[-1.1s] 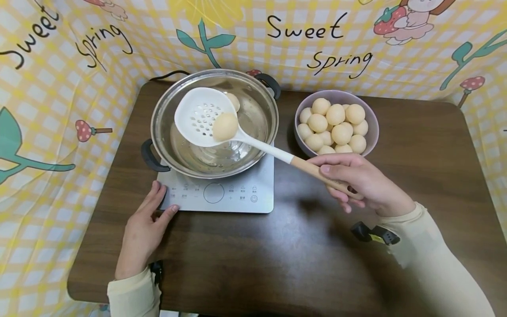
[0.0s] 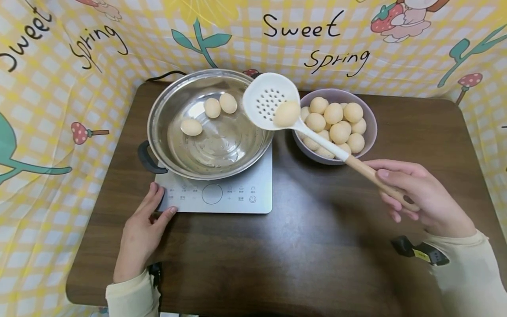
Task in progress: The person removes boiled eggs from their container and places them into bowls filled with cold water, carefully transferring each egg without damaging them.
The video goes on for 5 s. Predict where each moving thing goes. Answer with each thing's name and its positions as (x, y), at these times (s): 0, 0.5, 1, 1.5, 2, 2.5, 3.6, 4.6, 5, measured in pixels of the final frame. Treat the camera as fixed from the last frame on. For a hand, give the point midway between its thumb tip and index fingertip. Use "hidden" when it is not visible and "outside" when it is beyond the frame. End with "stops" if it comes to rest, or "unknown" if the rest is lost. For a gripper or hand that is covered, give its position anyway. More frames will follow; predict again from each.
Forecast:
white slotted spoon with wooden handle: (299, 126) (336, 123) (369, 128) (399, 125) (408, 116) (387, 107) (247, 115) (223, 136) (228, 148)
pale boiled egg: (287, 114) (324, 109) (359, 112) (358, 104) (357, 128) stops
pale boiled egg: (191, 127) (191, 127) (191, 127) (191, 127) (191, 127) (191, 127) (191, 127) (197, 159) (217, 167)
right hand: (358, 170) (388, 175) (410, 182) (413, 179) (420, 177) (409, 172) (290, 153) (267, 162) (273, 169)

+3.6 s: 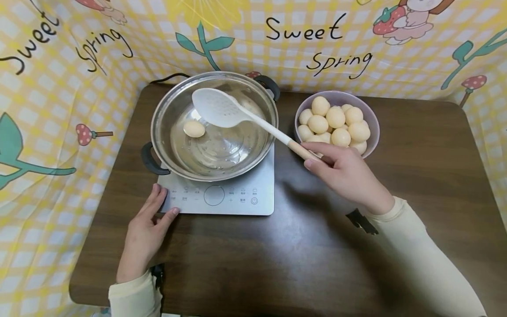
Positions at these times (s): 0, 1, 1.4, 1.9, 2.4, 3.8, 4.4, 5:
white slotted spoon with wooden handle: (250, 116) (226, 138) (230, 149) (240, 131) (260, 112) (251, 152) (247, 154) (261, 144)
pale boiled egg: (194, 129) (200, 160) (220, 168) (253, 135) (247, 137) (212, 166) (203, 160) (215, 141)
right hand: (292, 155) (270, 164) (275, 170) (283, 153) (303, 135) (306, 159) (306, 161) (325, 158)

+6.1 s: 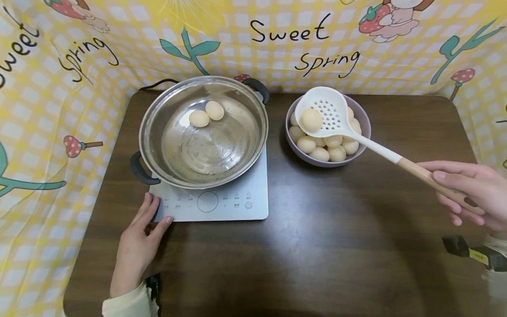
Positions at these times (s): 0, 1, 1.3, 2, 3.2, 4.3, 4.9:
white slotted spoon with wooden handle: (352, 134) (385, 115) (377, 117) (290, 113) (215, 135) (233, 118) (218, 141)
pale boiled egg: (311, 120) (332, 153) stops
pale boiled egg: (215, 110) (215, 110) (215, 110) (215, 110) (194, 119) (188, 126) (176, 153)
pale boiled egg: (199, 118) (199, 118) (199, 118) (199, 118) (177, 153) (223, 132) (223, 132)
right hand: (412, 170) (437, 168) (435, 167) (347, 154) (255, 162) (269, 154) (254, 171)

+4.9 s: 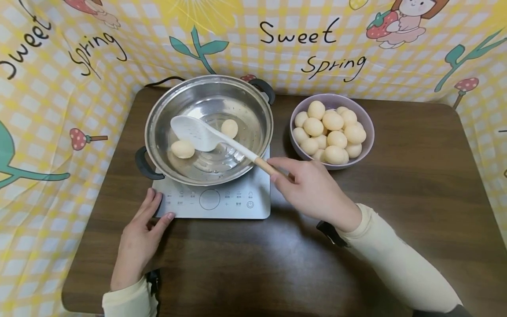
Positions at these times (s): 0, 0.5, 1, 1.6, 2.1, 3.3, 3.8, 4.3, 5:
white slotted spoon with wooden handle: (224, 139) (235, 165) (238, 162) (271, 138) (334, 130) (368, 115) (266, 110) (257, 126) (244, 160)
pale boiled egg: (183, 149) (199, 169) (198, 161) (232, 129) (297, 113) (312, 127) stops
pale boiled egg: (229, 129) (229, 129) (229, 129) (229, 129) (229, 129) (229, 129) (229, 129) (227, 145) (210, 174)
right hand: (259, 170) (282, 187) (292, 179) (333, 169) (391, 175) (415, 174) (316, 157) (304, 160) (301, 176)

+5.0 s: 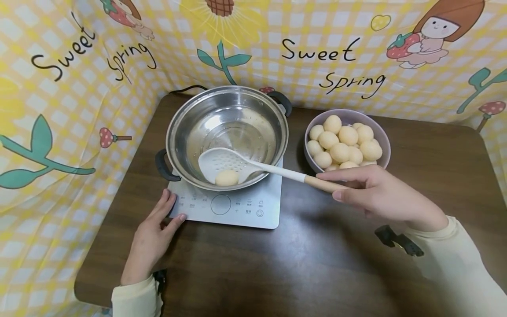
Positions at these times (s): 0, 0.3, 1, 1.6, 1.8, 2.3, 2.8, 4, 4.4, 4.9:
white slotted spoon with wooden handle: (260, 167) (255, 168) (260, 164) (321, 143) (352, 141) (403, 145) (417, 140) (431, 148) (419, 166) (403, 168)
pale boiled egg: (227, 178) (218, 175) (223, 160) (284, 131) (315, 124) (362, 130) (365, 141) stops
right hand: (315, 187) (309, 187) (320, 183) (395, 184) (424, 188) (454, 198) (461, 197) (431, 215) (409, 220) (394, 215)

